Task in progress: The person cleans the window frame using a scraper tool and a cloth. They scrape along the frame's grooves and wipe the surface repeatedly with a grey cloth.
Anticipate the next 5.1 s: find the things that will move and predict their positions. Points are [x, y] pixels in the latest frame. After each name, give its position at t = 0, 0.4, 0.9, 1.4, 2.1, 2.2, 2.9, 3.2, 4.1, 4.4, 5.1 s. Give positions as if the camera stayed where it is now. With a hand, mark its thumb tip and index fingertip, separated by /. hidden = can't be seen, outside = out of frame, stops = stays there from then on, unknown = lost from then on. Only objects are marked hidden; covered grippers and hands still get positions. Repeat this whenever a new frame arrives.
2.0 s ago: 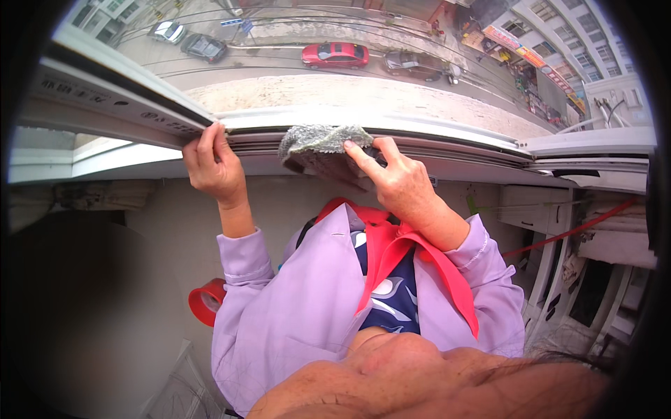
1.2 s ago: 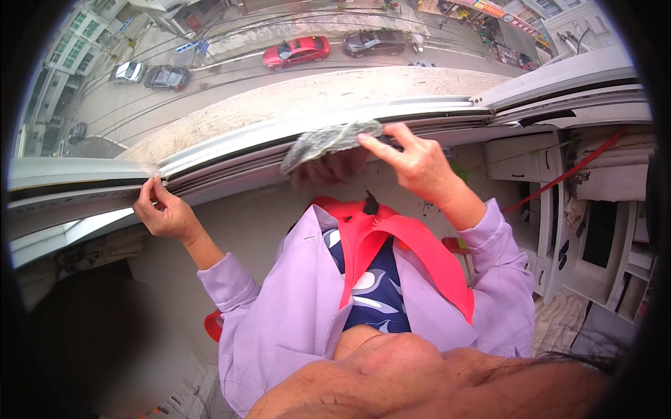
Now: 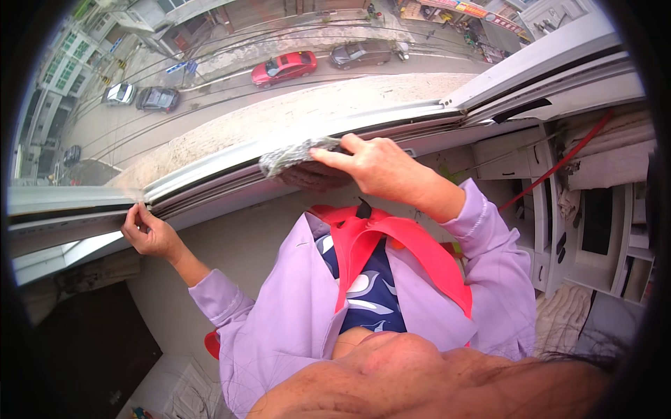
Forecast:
grey cloth: [301, 161] [331, 155] [317, 158] [277, 167] [346, 151] [324, 156] [407, 136] [369, 156] [367, 187] [345, 201] [337, 193]
black-handled scraper tool: hidden hidden hidden hidden hidden hidden hidden hidden [386, 198] [386, 218] [352, 211]
left hand: [139, 201]/[136, 206] [140, 204]/[137, 207] [141, 203]/[138, 208] [142, 201]/[139, 204] [142, 204]/[138, 207] [142, 203]/[138, 206] [138, 203]/[135, 206] [139, 204]/[136, 207] [340, 188]/[352, 174] [344, 183]/[362, 189] [332, 173]/[355, 171]
right hand: [359, 165]/[319, 149] [400, 159]/[375, 142] [386, 160]/[359, 142] [333, 167]/[302, 153] [394, 155]/[368, 139] [378, 159]/[349, 144] [446, 152]/[425, 136] [417, 166]/[395, 153] [416, 203]/[405, 181] [414, 221]/[394, 175] [385, 218]/[363, 198]

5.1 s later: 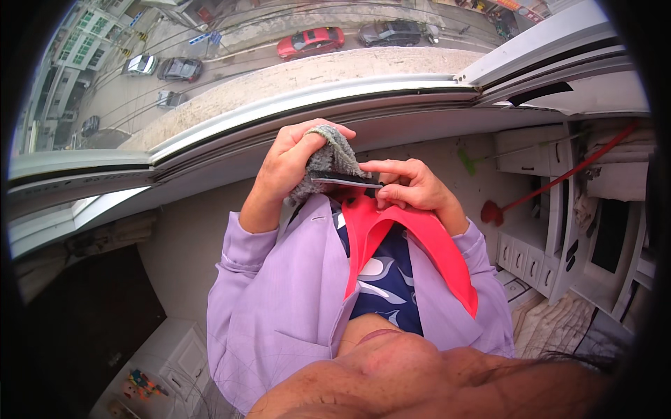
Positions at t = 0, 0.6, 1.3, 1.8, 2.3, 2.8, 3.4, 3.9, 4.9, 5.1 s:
grey cloth: [330, 159] [332, 167] [366, 125] [366, 114] [395, 111] [404, 110] [425, 112] [430, 105] [459, 111] [465, 118]
black-handled scraper tool: [349, 181] [338, 195] [393, 128] [388, 116] [428, 112] [434, 112] [440, 114] [457, 112] [485, 120] [485, 127]
left hand: [326, 137]/[351, 137] [325, 144]/[353, 140] [320, 134]/[318, 124] [320, 124]/[317, 115] [309, 117]/[307, 111] [307, 117]/[307, 112] [301, 115]/[300, 111] stops
right hand: [384, 192]/[361, 168] [370, 199]/[346, 183] [434, 144]/[418, 131] [432, 131]/[410, 117] [463, 127]/[450, 112] [470, 124]/[459, 110] [470, 126]/[461, 114] [484, 126]/[476, 113] [500, 145]/[501, 130] [493, 158]/[497, 142]

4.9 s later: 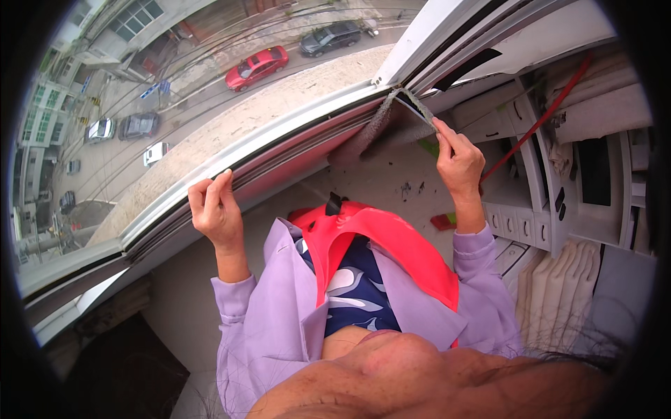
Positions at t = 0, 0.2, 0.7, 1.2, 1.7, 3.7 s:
grey cloth: [388, 113] [397, 118] [323, 175] [217, 198] [213, 194] [262, 217]
black-handled scraper tool: [417, 114] [420, 121] [341, 186] [234, 194] [226, 195] [262, 224]
left hand: [227, 176]/[225, 173] [228, 175]/[225, 172] [299, 216]/[272, 179] [203, 209]/[184, 201] [194, 210]/[179, 203] [266, 219]/[257, 202]
right hand: [441, 134]/[437, 119] [438, 149]/[436, 132] [377, 190]/[361, 181] [283, 187]/[251, 185] [270, 186]/[238, 184] [296, 214]/[273, 213]

